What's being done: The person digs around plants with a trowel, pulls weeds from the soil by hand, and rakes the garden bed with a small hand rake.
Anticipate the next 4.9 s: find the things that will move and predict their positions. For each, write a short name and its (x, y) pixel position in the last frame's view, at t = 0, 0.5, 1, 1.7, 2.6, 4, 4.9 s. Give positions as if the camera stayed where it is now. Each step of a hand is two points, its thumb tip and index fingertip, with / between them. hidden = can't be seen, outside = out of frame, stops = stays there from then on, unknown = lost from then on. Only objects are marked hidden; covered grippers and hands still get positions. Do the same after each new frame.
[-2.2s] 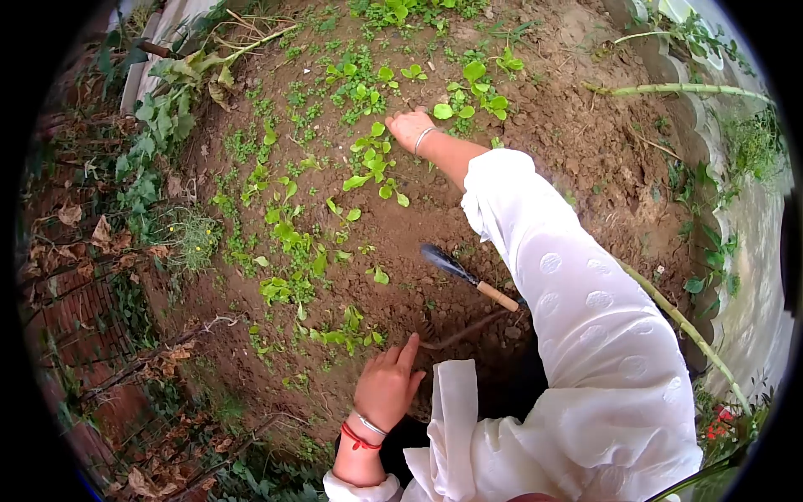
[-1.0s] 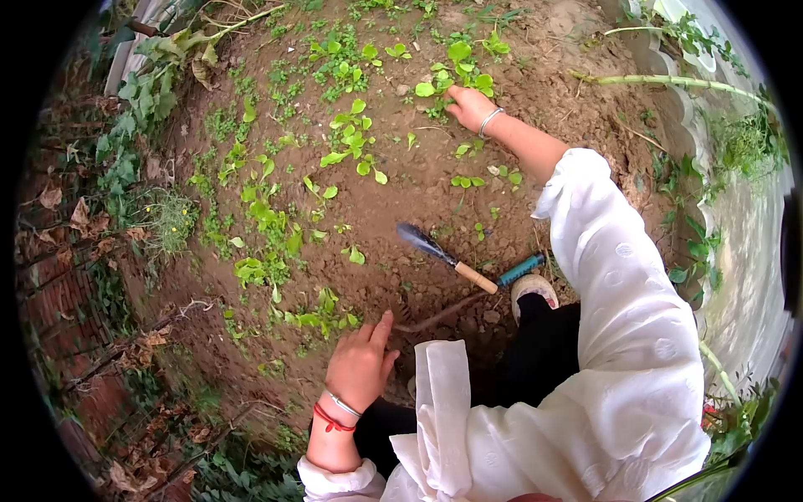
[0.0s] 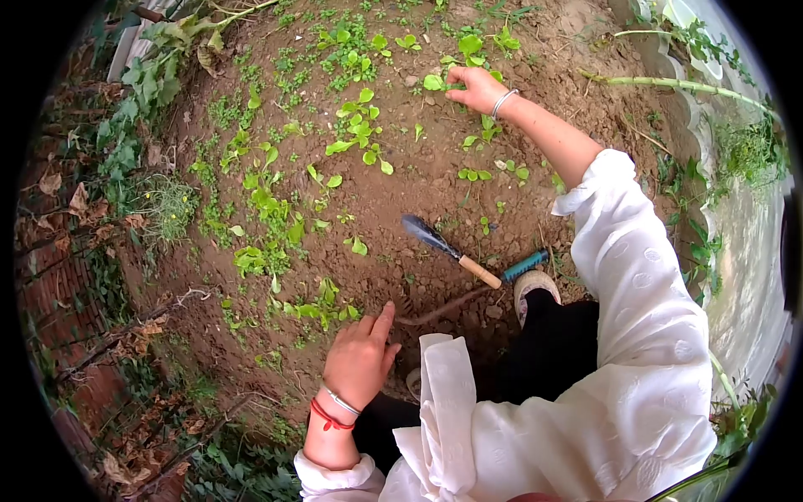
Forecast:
left hand: (394, 346)/(391, 305) (397, 346)/(392, 305) (396, 341)/(392, 299) (395, 338)/(391, 297) (395, 335)/(391, 293) (398, 329)/(395, 289) (397, 328)/(394, 288)
right hand: (447, 96)/(450, 85) (413, 88)/(415, 84) (471, 70)/(467, 65) (453, 33)/(455, 25) (490, 75)/(474, 61) (515, 61)/(516, 55) (493, 58)/(500, 55)

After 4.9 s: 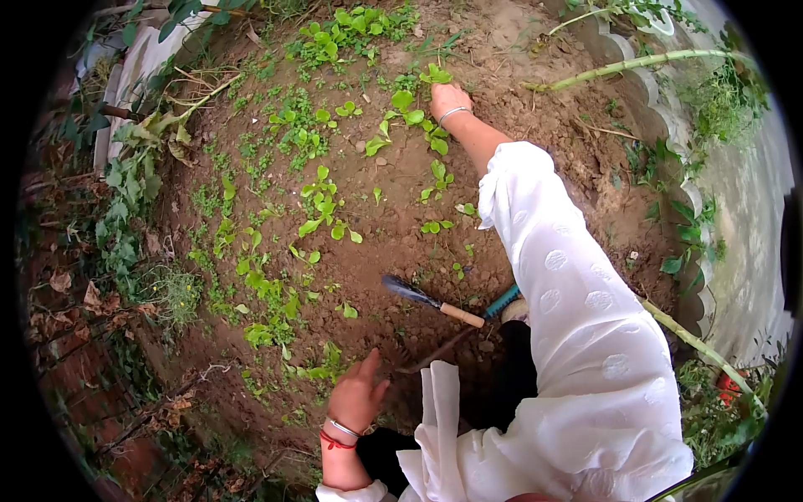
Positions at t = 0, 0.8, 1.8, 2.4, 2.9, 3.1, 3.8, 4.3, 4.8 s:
handful of green weeds: hidden hidden hidden hidden (276, 348) (276, 348) (276, 344) (272, 336) (268, 328)
left hand: (385, 384)/(376, 352) (381, 381)/(372, 349) (376, 380)/(363, 349) (396, 413)/(389, 387) (404, 428)/(398, 408) (395, 440)/(391, 425) (385, 441)/(379, 421) (375, 440)/(364, 416) (367, 440)/(356, 416)
right hand: (432, 102)/(438, 95) (485, 71)/(492, 61) (492, 87)/(495, 76) (515, 142)/(515, 138) (319, 336)/(313, 334) (302, 342)/(296, 337) (287, 331)/(280, 325) (284, 327)/(273, 318) (276, 319)/(270, 313)

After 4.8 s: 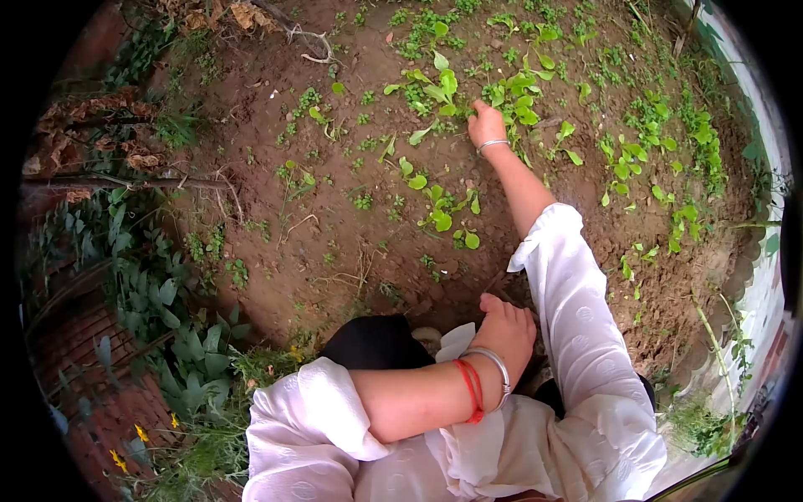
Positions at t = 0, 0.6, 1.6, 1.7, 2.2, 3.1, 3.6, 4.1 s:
handful of green weeds: (469, 113) (460, 128) (469, 135) (453, 132) (453, 150) (469, 158) (492, 126) (495, 123)
left hand: (508, 343)/(522, 309) (508, 342)/(524, 307) (500, 343)/(522, 305) (499, 343)/(521, 306) (504, 338)/(522, 301) (502, 329)/(524, 292) (511, 327)/(532, 292) (511, 327)/(529, 293)
right hand: (471, 117)/(471, 106) (455, 135)/(466, 120) (469, 145)/(470, 127) (459, 141)/(455, 122) (455, 155)/(458, 142) (473, 167)/(476, 157) (498, 134)/(502, 124) (496, 136)/(505, 120)

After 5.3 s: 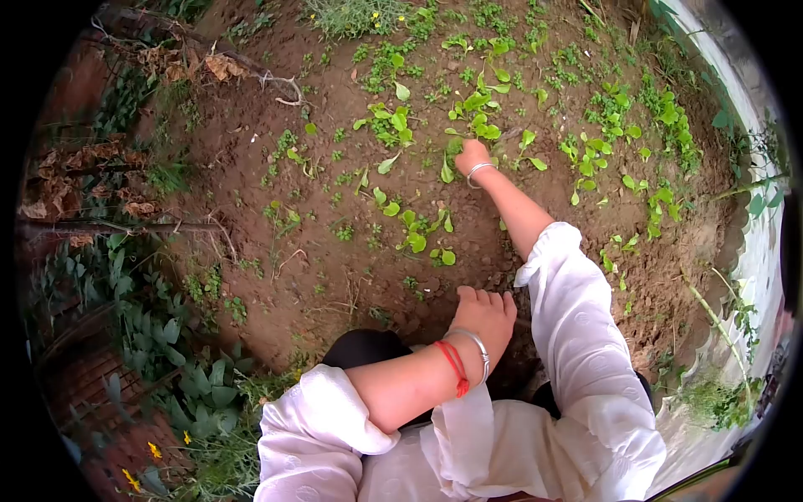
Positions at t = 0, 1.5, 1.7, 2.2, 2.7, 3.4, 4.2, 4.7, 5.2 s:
small hand rake with teal grip: (509, 314) (509, 314) (509, 314) (509, 314) (509, 314) (509, 314) (509, 314) (509, 314) (528, 308)
handful of green weeds: (452, 152) (680, 294) (701, 345) (707, 440) hidden hidden hidden hidden hidden
left hand: (486, 329)/(504, 293) (520, 308)/(546, 274) (511, 309)/(541, 277) (511, 303)/(537, 270) (527, 309)/(556, 275) (532, 358)/(534, 345) (503, 382)/(508, 350) (502, 386)/(511, 357) (510, 382)/(509, 364)
right hand: (457, 158)/(461, 152) (685, 297)/(678, 293) (702, 348)/(698, 346) (713, 433)/(711, 433) (693, 443)/(693, 449) (577, 322)/(581, 319) (479, 277)/(477, 270) (560, 348)/(565, 329) (575, 346)/(581, 336)

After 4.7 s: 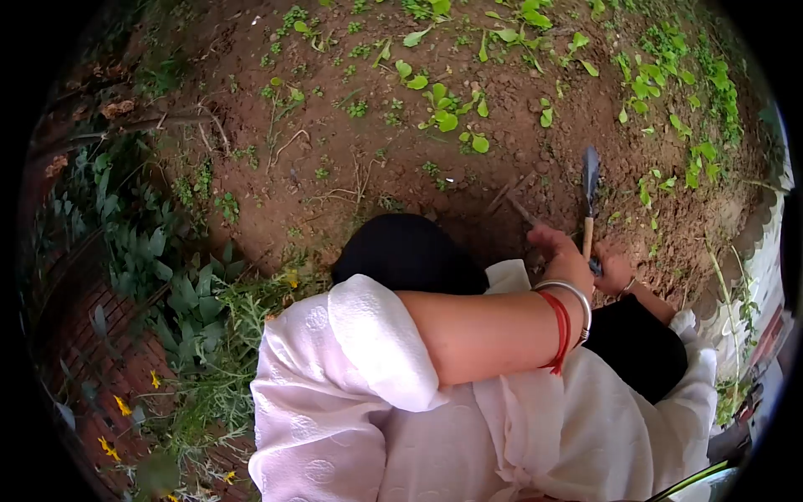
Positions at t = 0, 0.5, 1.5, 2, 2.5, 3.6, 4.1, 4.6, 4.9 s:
small hand rake with teal grip: (529, 218) (555, 221) (389, 141) (415, 161) (456, 198) (436, 164) (389, 119) (432, 151) (380, 135)
left hand: (540, 304)/(551, 270) (548, 301)/(548, 279) (522, 332)/(527, 291) (518, 320)/(522, 293) (514, 312)/(516, 288) (536, 300)/(536, 279) (540, 289)/(537, 270) (537, 295)/(537, 276) (541, 301)/(540, 277)
right hand: (587, 273)/(596, 253) (604, 275)/(611, 265) (450, 177)/(466, 167) (461, 204)/(477, 201) (501, 240)/(520, 230) (482, 199)/(499, 194) (426, 153)/(446, 155) (468, 189)/(487, 188) (422, 165)/(443, 162)

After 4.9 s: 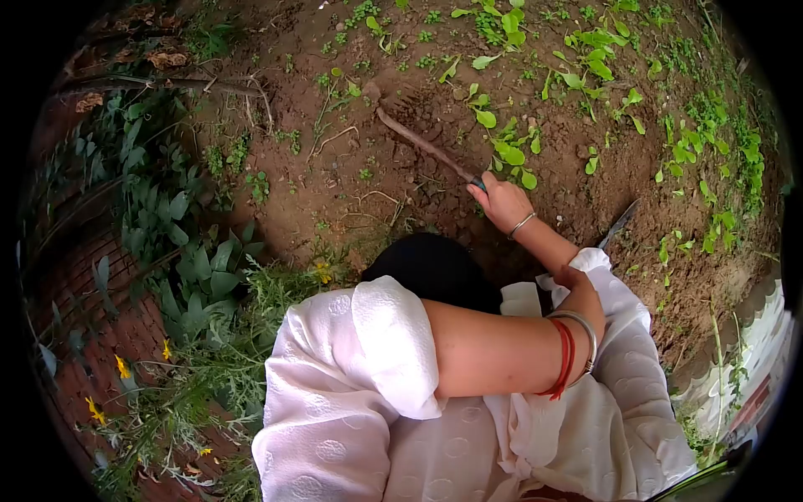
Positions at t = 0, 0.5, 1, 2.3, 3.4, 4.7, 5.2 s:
small hand rake with teal grip: (429, 148) (431, 160) (389, 125) (414, 197) (385, 230) (327, 185) (373, 152)
left hand: (565, 339)/(566, 316) (557, 336)/(563, 308) (568, 326)/(576, 293) (598, 307)/(599, 278) (628, 295)/(627, 258) (650, 304)/(660, 251) (645, 300)/(656, 239)
right hand: (472, 189)/(491, 189) (464, 205)/(480, 210) (430, 162)/(448, 164) (465, 228)/(484, 227) (446, 246)/(462, 235) (369, 199)/(392, 192) (411, 178)/(437, 178)

